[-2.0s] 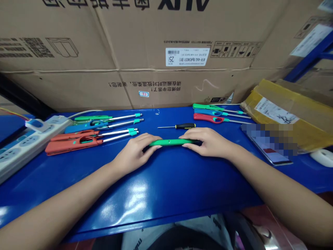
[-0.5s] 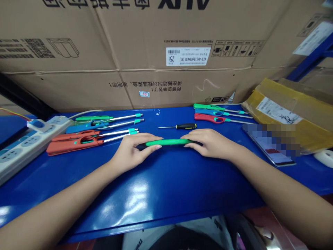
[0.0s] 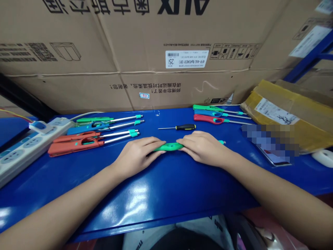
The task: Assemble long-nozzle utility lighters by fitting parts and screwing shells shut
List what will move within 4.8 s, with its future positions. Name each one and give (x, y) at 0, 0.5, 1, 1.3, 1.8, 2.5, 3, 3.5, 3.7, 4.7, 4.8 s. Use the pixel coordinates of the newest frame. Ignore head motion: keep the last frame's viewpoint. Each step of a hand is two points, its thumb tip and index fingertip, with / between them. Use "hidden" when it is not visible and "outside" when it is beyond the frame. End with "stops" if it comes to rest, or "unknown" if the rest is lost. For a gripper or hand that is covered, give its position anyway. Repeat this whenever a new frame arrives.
green long-nozzle lighter: (172, 147) (172, 147) (172, 149) (171, 156) (172, 147) (171, 147) (172, 147) (165, 138) (162, 139) (167, 143) (168, 145)
left hand: (163, 152)/(167, 144) (163, 152)/(168, 146) (166, 155)/(171, 149) (170, 162)/(176, 157) (168, 154)/(170, 149) (168, 141)/(169, 142) (170, 149)/(173, 144) (151, 137)/(153, 135) (156, 138)/(154, 139) (164, 145)/(163, 141) (163, 148)/(164, 143)
right hand: (180, 148)/(177, 144) (178, 150)/(174, 144) (177, 152)/(172, 148) (175, 157)/(172, 156) (180, 150)/(175, 147) (173, 152)/(171, 146) (174, 152)/(172, 147) (205, 136)/(206, 137) (202, 140)/(201, 138) (185, 146)/(182, 145) (185, 149)/(182, 147)

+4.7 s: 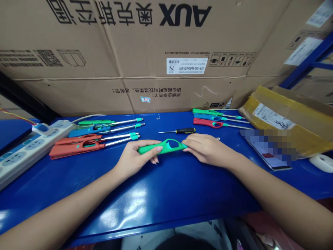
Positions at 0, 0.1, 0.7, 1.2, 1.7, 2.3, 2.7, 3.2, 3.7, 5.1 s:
green long-nozzle lighter: (168, 147) (168, 149) (169, 149) (171, 141) (184, 113) (214, 125) (218, 126) (218, 129) (220, 125) (224, 133)
left hand: (164, 149)/(164, 144) (164, 151)/(164, 146) (165, 152)/(165, 148) (162, 147)/(166, 138) (175, 116)/(176, 114) (206, 130)/(206, 125) (213, 129)/(210, 126) (210, 134)/(212, 124) (207, 129)/(208, 123) unknown
right hand: (185, 150)/(182, 148) (185, 153)/(182, 151) (183, 153)/(181, 153) (183, 144)/(180, 140) (189, 133)/(192, 137) (183, 145)/(196, 152) (184, 145)/(194, 153) (182, 146)/(193, 152) (184, 146)/(191, 150) (184, 146)/(191, 150)

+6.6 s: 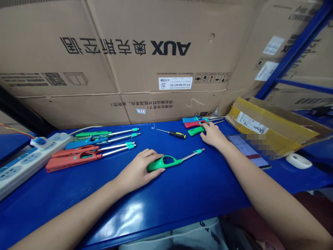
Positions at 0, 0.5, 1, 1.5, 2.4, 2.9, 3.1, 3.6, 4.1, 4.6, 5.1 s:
green long-nozzle lighter: (198, 130) (195, 131) (200, 132) (200, 132) (199, 131) (186, 129) (185, 130) (189, 129) stops
green lighter body shell: (165, 162) (167, 163) (167, 163) (167, 163) (166, 164) (166, 163) (166, 164) (166, 163) (163, 164) (164, 174) (166, 170)
green lighter cover half: hidden hidden hidden hidden hidden hidden hidden hidden (162, 162) (162, 156) (165, 155)
left hand: (164, 168)/(166, 157) (163, 169)/(167, 158) (163, 171)/(167, 157) (162, 170)/(167, 158) (162, 169)/(165, 159) (162, 170)/(164, 161) (162, 170)/(164, 161) (162, 170)/(164, 161) (159, 169)/(159, 163) (160, 165)/(158, 159) (163, 177)/(161, 168)
right hand: (201, 132)/(201, 124) (200, 124)/(197, 117) (195, 118)/(198, 115) (191, 118)/(197, 115) (199, 134)/(203, 130) (190, 126)/(191, 124) (188, 129)/(186, 122) (200, 123)/(201, 121) (168, 167)/(165, 155) (173, 148)/(167, 147) (174, 152)/(172, 152)

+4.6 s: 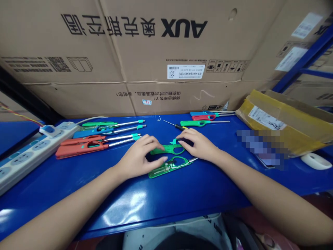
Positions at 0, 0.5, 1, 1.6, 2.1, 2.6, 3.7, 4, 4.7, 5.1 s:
green lighter body shell: (171, 167) (172, 163) (173, 163) (175, 167) (174, 165) (175, 172) (175, 172) (175, 172) (175, 172) (174, 168)
green lighter cover half: (169, 149) (171, 148) (169, 147) (169, 145) (169, 145) (171, 145) (170, 134) (170, 142) stops
small teal trigger: (174, 142) hidden hidden hidden hidden hidden hidden hidden (190, 140) (189, 138)
clear fuel tank with wired nozzle: (162, 169) (163, 164) (165, 158) (167, 160) (161, 151) (158, 155) (162, 161) (163, 161) (167, 161) (167, 161)
left hand: (167, 158)/(165, 152) (170, 170)/(168, 161) (171, 159)/(163, 160) (171, 177)/(170, 166) (170, 175)/(170, 164) (166, 157)/(165, 152) (166, 153)/(169, 152) (166, 155)/(169, 153) (168, 181)/(168, 167) (166, 176)/(167, 168)
right hand: (180, 142)/(174, 140) (181, 145)/(178, 145) (176, 147)/(176, 149) (187, 150)/(190, 148) (187, 142)/(189, 144) (186, 145)/(185, 143) (182, 137)/(186, 138) (181, 140)/(182, 139) (193, 143)/(190, 140) (193, 139)/(189, 138)

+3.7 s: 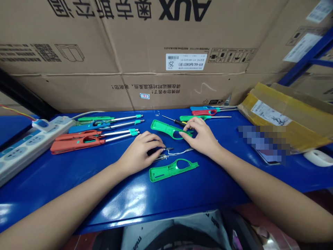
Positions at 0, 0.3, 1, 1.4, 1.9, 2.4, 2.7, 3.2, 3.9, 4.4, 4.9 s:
green lighter body shell: (173, 169) (173, 169) (173, 168) (172, 164) (172, 164) (172, 164) (172, 165) (167, 168) (170, 168) (170, 163) (170, 163)
green lighter cover half: (168, 129) (167, 138) stops
small teal trigger: hidden hidden (189, 136) (189, 133) (180, 144) (178, 145) (178, 144) hidden hidden hidden hidden
clear fuel tank with wired nozzle: (160, 157) (161, 157) (165, 157) (165, 157) (165, 157) (165, 157) (161, 158) (161, 160) (164, 158) (165, 163) (164, 164)
left hand: (164, 149)/(167, 148) (164, 151)/(168, 149) (165, 177)/(166, 163) (163, 172)/(165, 164) (163, 173)/(165, 164) (164, 171)/(166, 164) (160, 153)/(161, 153) (158, 158)/(157, 158) (167, 173)/(165, 159) (165, 169)/(169, 164) (166, 168)/(169, 164)
right hand: (181, 133)/(185, 133) (180, 135)/(181, 135) (192, 138)/(189, 136) (192, 134)/(188, 133) (183, 144)/(177, 143) (179, 144)/(184, 147) (180, 142)/(183, 146) (171, 158)/(168, 153) (170, 159)/(168, 156) (172, 164)/(169, 163) (170, 167)/(172, 163)

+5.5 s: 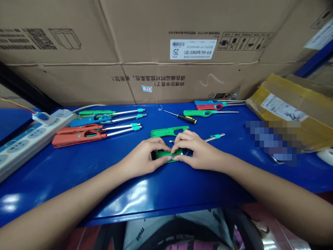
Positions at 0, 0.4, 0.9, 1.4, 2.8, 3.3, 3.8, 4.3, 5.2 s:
left hand: (172, 158)/(174, 155) (166, 155)/(170, 150) (170, 160)/(169, 156) (170, 155)/(171, 151) (166, 164)/(171, 158) (167, 164)/(168, 162) (168, 164)/(170, 163) (167, 160)/(169, 162) (168, 155)/(172, 150)
right hand: (174, 159)/(173, 156) (183, 153)/(182, 154) (180, 151)/(180, 154) (176, 150)/(179, 157) (176, 160)/(178, 159) (176, 160)/(179, 159) (174, 163)/(172, 157) (175, 161)/(172, 157) (184, 142)/(181, 141)

